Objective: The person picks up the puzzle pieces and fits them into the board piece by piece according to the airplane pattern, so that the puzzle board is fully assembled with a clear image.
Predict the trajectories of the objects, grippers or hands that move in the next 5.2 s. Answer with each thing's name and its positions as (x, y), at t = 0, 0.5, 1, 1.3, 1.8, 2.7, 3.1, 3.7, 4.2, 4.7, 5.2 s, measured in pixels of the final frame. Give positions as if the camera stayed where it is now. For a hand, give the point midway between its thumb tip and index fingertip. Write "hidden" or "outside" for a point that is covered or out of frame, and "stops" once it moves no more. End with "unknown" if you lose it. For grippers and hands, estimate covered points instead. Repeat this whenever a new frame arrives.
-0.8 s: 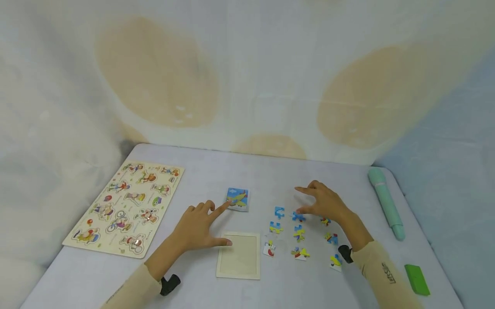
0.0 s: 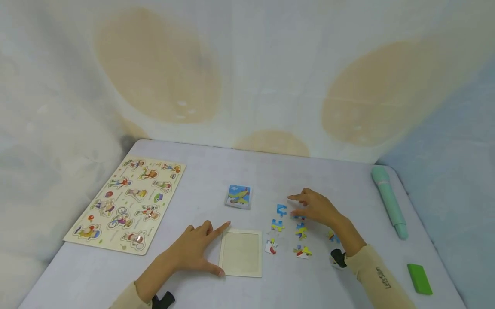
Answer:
blue jigsaw corner piece with white cloud: (282, 209) (282, 209) (282, 208) (282, 209) (280, 208) (234, 239) (230, 240) stops
right hand: (290, 205) (284, 210) (282, 210) (281, 211) (280, 211) (234, 241) (231, 244) (231, 251) (245, 246) (265, 234) (294, 222)

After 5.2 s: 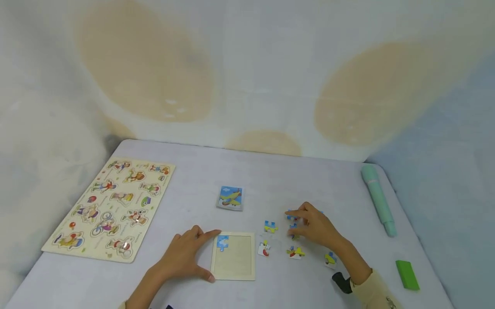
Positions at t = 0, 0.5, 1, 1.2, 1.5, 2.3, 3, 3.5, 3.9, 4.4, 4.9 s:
blue jigsaw edge piece with red spot: (292, 219) (295, 214) (293, 214) (293, 214) (294, 215) (293, 215) (288, 215) (279, 220) (272, 226) (265, 231) (255, 236)
right hand: (288, 223) (296, 215) (294, 215) (294, 215) (294, 216) (294, 217) (288, 219) (280, 223) (274, 228) (266, 233) (256, 239)

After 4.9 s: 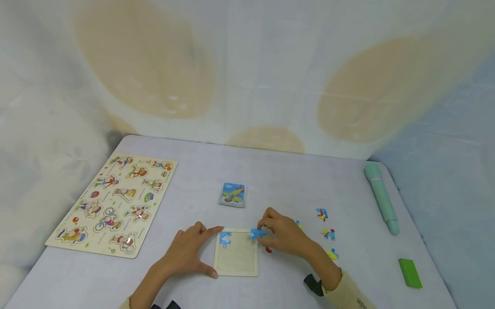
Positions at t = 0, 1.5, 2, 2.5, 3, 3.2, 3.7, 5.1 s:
blue jigsaw edge piece with red spot: (258, 233) (236, 237) stops
right hand: (259, 236) (239, 238) (237, 247) (236, 251) (236, 253) (239, 249) (302, 217) (324, 218)

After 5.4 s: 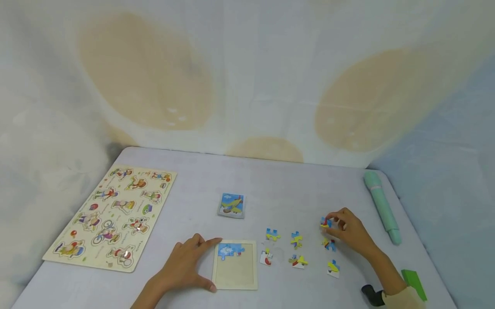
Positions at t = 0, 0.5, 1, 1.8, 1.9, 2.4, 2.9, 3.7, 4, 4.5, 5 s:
jigsaw corner piece with red airplane tail: (326, 223) (301, 229) (285, 238) (263, 249) (261, 249) (250, 250) stops
right hand: (324, 225) (301, 233) (281, 242) (262, 252) (261, 253) (249, 253) (245, 252) (263, 247) (275, 237) stops

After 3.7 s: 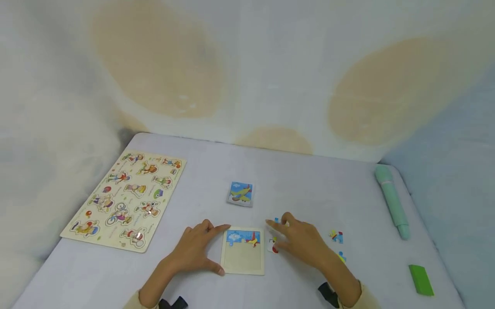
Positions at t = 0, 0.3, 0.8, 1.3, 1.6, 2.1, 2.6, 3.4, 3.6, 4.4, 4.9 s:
blue and yellow jigsaw edge piece: (277, 221) (280, 224) (279, 224) (279, 225) (271, 229) (251, 240) (232, 249) stops
right hand: (271, 236) (283, 228) (282, 228) (281, 227) (274, 232) (254, 242) (236, 248) (235, 261) (240, 256) (292, 235) (304, 230)

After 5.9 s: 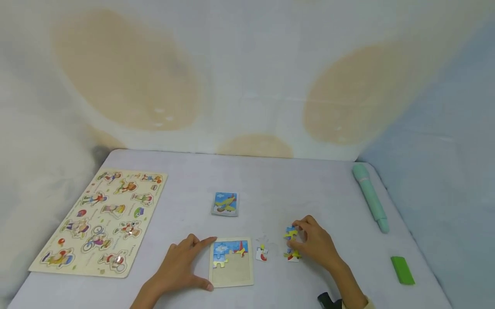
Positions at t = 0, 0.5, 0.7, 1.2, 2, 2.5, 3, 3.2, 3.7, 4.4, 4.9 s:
jigsaw piece with yellow airplane fuselage: (292, 233) (255, 252) (240, 257) (231, 259) stops
right hand: (290, 236) (256, 252) (240, 258) (230, 259) (229, 264) (231, 279) (231, 279) (231, 276) (255, 262) (313, 243) (327, 235)

